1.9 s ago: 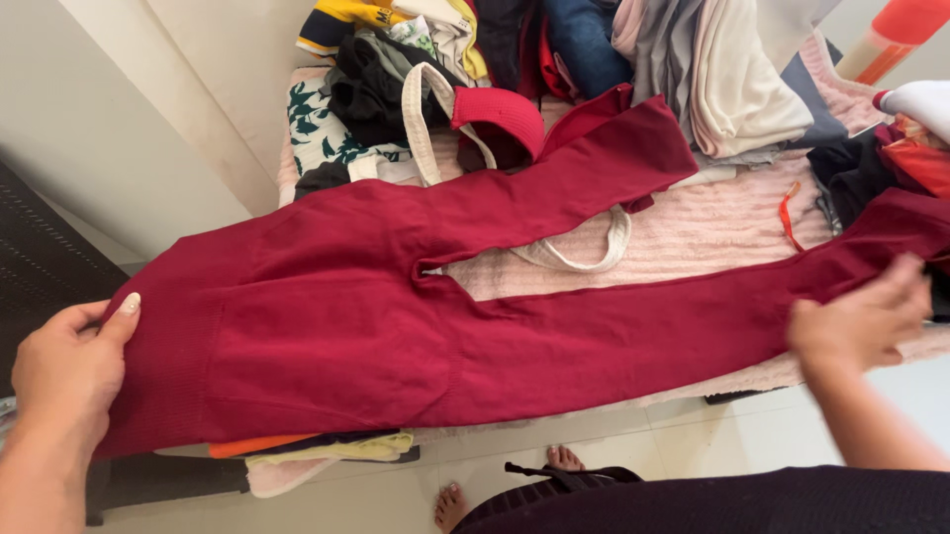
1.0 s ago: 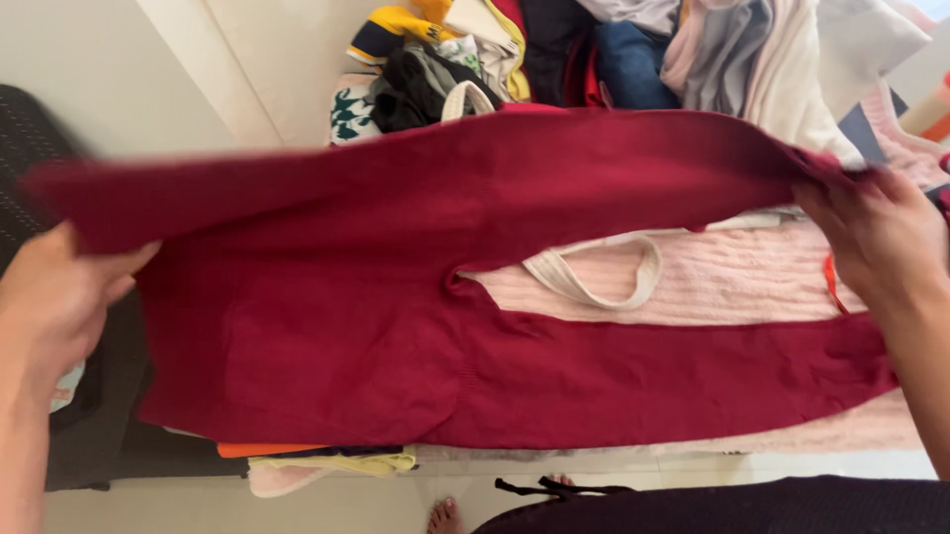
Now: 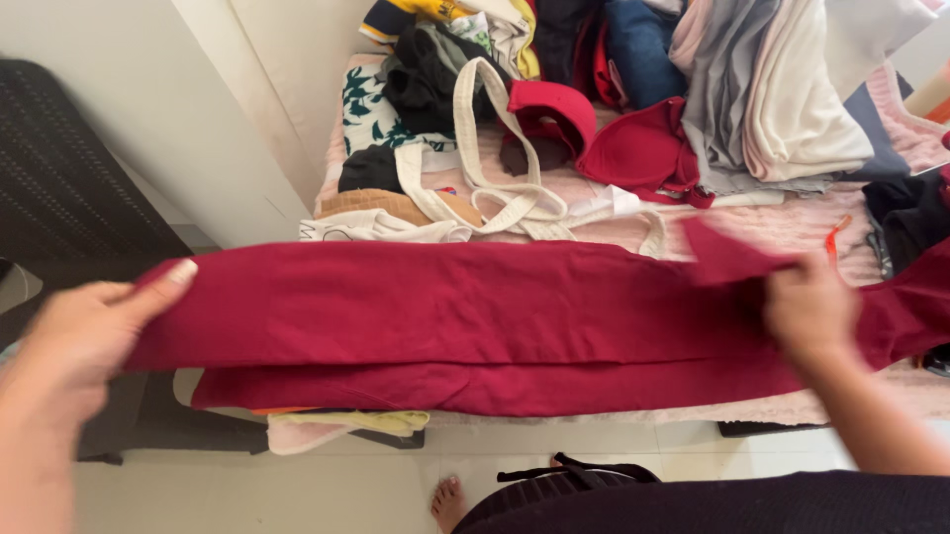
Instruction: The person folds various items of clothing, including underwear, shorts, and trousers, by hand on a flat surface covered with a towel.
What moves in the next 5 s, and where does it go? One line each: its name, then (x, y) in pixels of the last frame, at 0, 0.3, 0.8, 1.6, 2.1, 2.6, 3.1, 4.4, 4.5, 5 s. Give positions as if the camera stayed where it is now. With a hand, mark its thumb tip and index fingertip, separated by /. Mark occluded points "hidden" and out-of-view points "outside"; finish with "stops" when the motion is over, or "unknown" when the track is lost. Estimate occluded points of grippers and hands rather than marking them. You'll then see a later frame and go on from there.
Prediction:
maroon leggings: (468, 319) (480, 314) (482, 311) (487, 304) (505, 310) (505, 319) (490, 321) (457, 311) (457, 301) (470, 299)
left hand: (192, 275)/(157, 301) (160, 296)/(185, 325) (131, 288)/(129, 304) (39, 295)/(53, 306) (196, 346)/(204, 354) (179, 356)/(187, 364) (140, 358)/(149, 362) (44, 304)/(35, 299) (20, 330)/(37, 311) (65, 348)/(79, 335)
right hand: (780, 269)/(784, 267) (910, 268)/(895, 270) (857, 299)/(862, 301) (910, 251)/(915, 260) (874, 290)/(866, 293) (873, 290)/(853, 297) (823, 291)/(813, 290) (884, 258)/(897, 244) (866, 259)/(871, 250) (847, 267)/(854, 272)

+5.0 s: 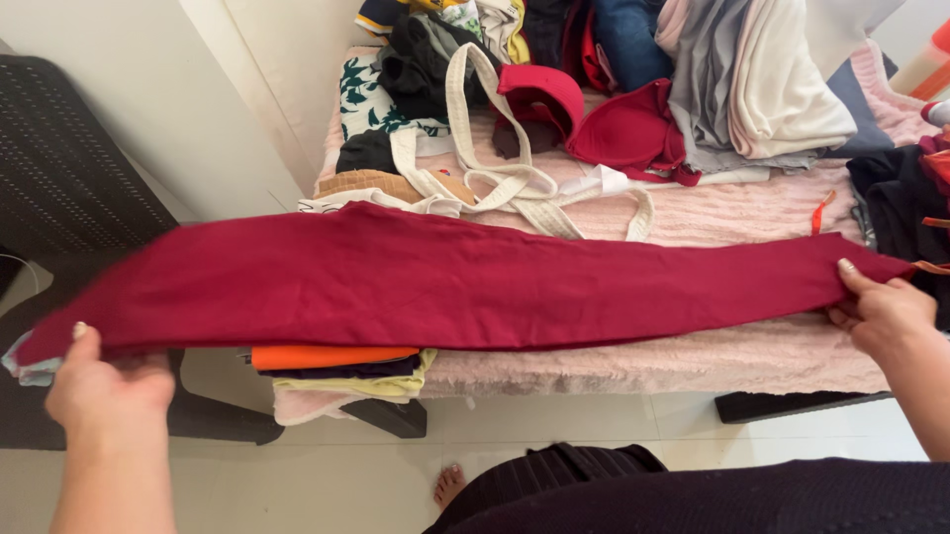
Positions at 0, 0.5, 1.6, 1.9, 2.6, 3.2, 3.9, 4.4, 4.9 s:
maroon leggings: (468, 286) (478, 293) (556, 285) (596, 267) (681, 279) (693, 283) (692, 285) (686, 291) (680, 286)
left hand: (77, 328)/(91, 318) (215, 314)/(222, 312) (497, 335)/(525, 272) (439, 314)/(468, 248) (521, 341)/(550, 300) (624, 225)/(610, 228) (614, 215)/(590, 219) (538, 253)/(523, 246) (529, 259)/(523, 235)
right hand: (844, 258)/(852, 263) (504, 342)/(508, 273) (615, 253)/(592, 237) (721, 242)/(719, 194) (888, 266)/(891, 232) (732, 263)/(739, 219) (736, 283)/(742, 239) (642, 227)/(634, 206) (654, 212)/(661, 190)

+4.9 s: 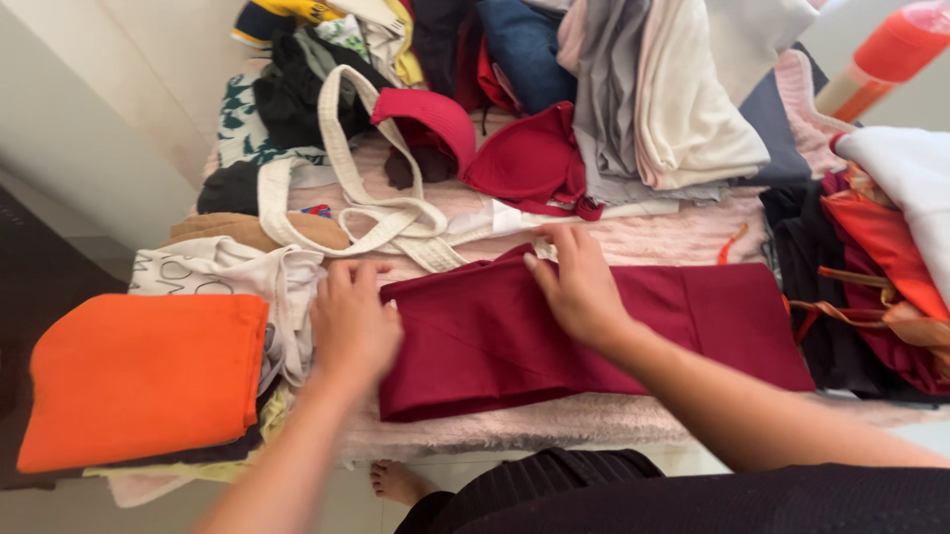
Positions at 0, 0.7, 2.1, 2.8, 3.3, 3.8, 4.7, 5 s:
maroon leggings: (557, 341) (582, 330) (544, 307) (536, 320) (541, 321) (511, 326) (589, 314) (590, 328)
left hand: (398, 309)/(393, 282) (420, 330)/(391, 312) (395, 365)/(394, 308) (347, 388)/(370, 340) (541, 339)/(542, 279) (389, 346)/(320, 318) (567, 361)/(539, 287) (539, 364)/(479, 294)
right hand: (532, 259)/(540, 233) (692, 326)/(697, 268) (708, 306)/(745, 279) (745, 292)/(753, 274) (547, 359)/(554, 287) (644, 306)/(680, 255) (585, 330)/(577, 316) (618, 346)/(612, 334)

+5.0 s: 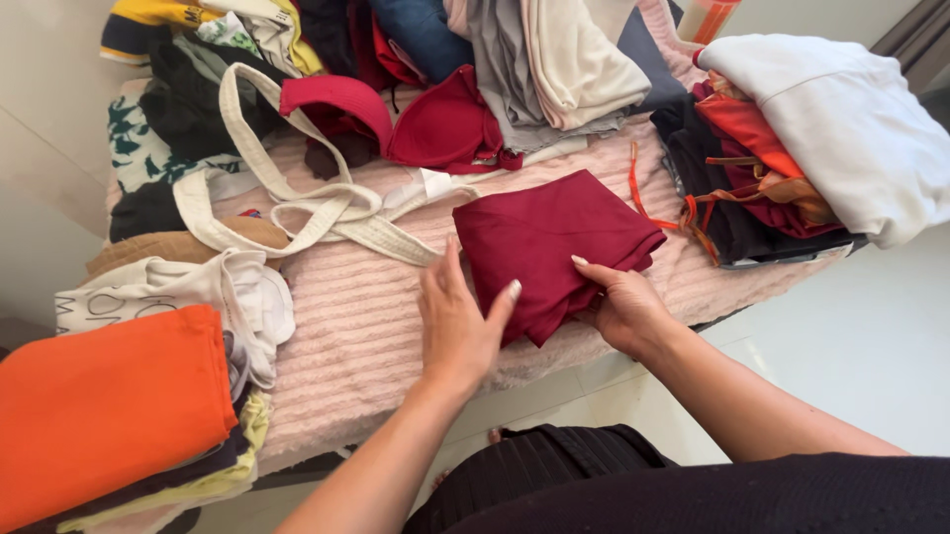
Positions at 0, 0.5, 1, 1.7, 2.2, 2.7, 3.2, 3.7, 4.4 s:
maroon leggings: (552, 249) (544, 259) (547, 255) (536, 266) (575, 174) (523, 261) (517, 260) (554, 261) (816, 124)
left hand: (515, 289)/(445, 241) (478, 230)/(456, 226) (561, 233)/(537, 178) (502, 255)/(435, 251) (476, 194)/(474, 174) (509, 246)/(492, 190) (491, 277)/(425, 212) (509, 234)/(514, 233) (904, 96)/(846, 45)
right hand: (580, 260)/(572, 255) (580, 267)/(576, 261) (586, 227)/(641, 165) (595, 237)/(646, 196) (650, 201)/(647, 163) (556, 246)/(567, 194) (577, 281)/(601, 251) (596, 272)/(571, 276) outside

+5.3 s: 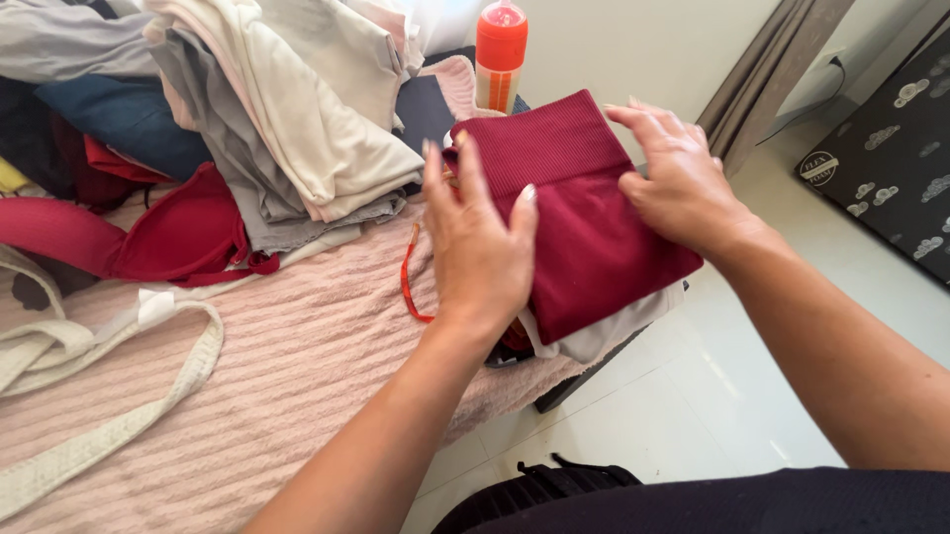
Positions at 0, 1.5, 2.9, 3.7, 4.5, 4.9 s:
dark navy drawstring shorts: (22, 133) (22, 133) (22, 133) (26, 129) outside (89, 226)
left hand: (526, 196)/(452, 143) (303, 307)/(280, 259) outside (58, 185)/(54, 218) outside outside/(60, 286)
right hand: (621, 174)/(610, 109) (312, 271)/(287, 251) outside (15, 303)/outside outside/(11, 193) (46, 243)/(46, 209)

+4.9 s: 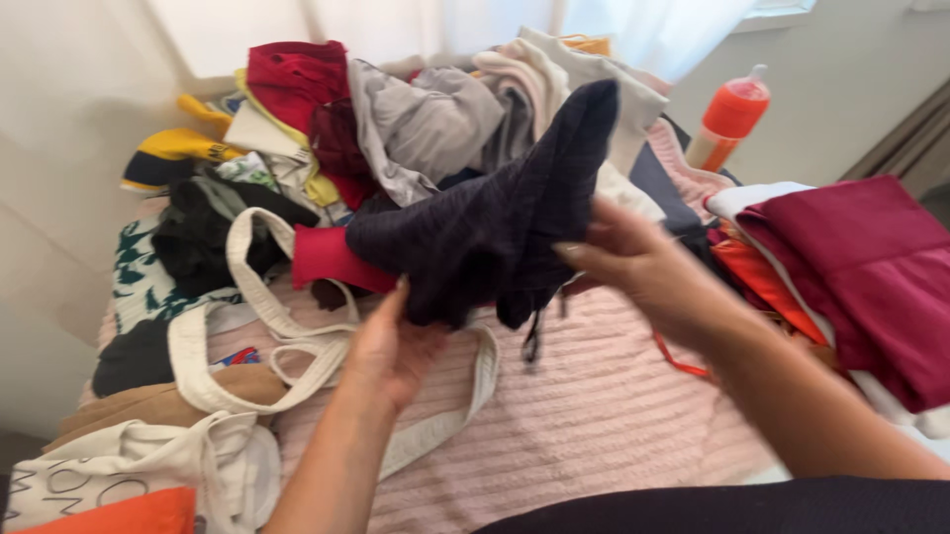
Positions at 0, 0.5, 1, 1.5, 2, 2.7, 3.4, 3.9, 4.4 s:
dark navy drawstring shorts: (490, 230) (468, 381) (488, 414) (501, 436) (494, 445) (476, 387) (458, 391) (459, 380) (460, 398)
left hand: (399, 270)/(424, 277) (265, 402)/(261, 408) (353, 373)/(322, 366) (262, 451)/(288, 456) (313, 394)/(312, 403) (262, 225)/(136, 215) outside outside outside
right hand: (567, 243)/(546, 214) (733, 376)/(704, 363) (650, 356)/(655, 331) (717, 387)/(694, 387) (625, 357)/(637, 340) (607, 233)/(606, 197) (636, 411)/(638, 345) (676, 358)/(674, 347) (664, 434)/(653, 388)

